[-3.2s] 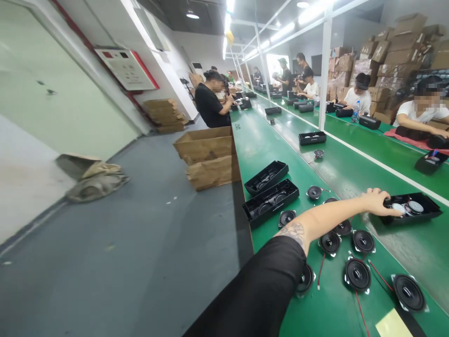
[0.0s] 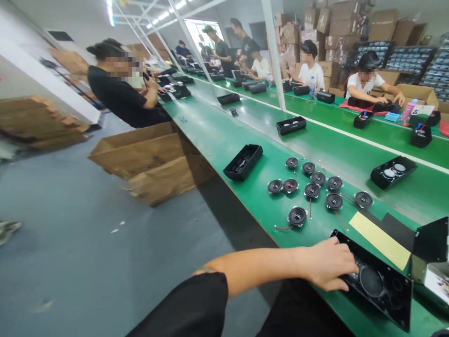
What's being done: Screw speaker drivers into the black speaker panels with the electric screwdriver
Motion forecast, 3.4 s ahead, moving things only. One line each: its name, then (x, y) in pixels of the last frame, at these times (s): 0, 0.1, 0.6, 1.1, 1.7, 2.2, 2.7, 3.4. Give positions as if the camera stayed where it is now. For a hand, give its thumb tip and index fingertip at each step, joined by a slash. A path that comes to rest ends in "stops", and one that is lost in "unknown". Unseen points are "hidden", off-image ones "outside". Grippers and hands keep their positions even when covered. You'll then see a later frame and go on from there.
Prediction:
round speaker driver with red wire: (363, 199) (363, 199) (356, 211) (345, 228) (351, 245) (354, 264) stops
round speaker driver with red wire: hidden hidden hidden hidden (393, 284) (378, 279) (374, 276) (374, 277)
left hand: (349, 281)/(354, 269) (364, 253)/(364, 236) (376, 204)/(372, 194) (348, 238)/(353, 217) (350, 260)/(356, 239) (345, 275)/(352, 259) (344, 275)/(349, 263) (347, 276)/(349, 265)

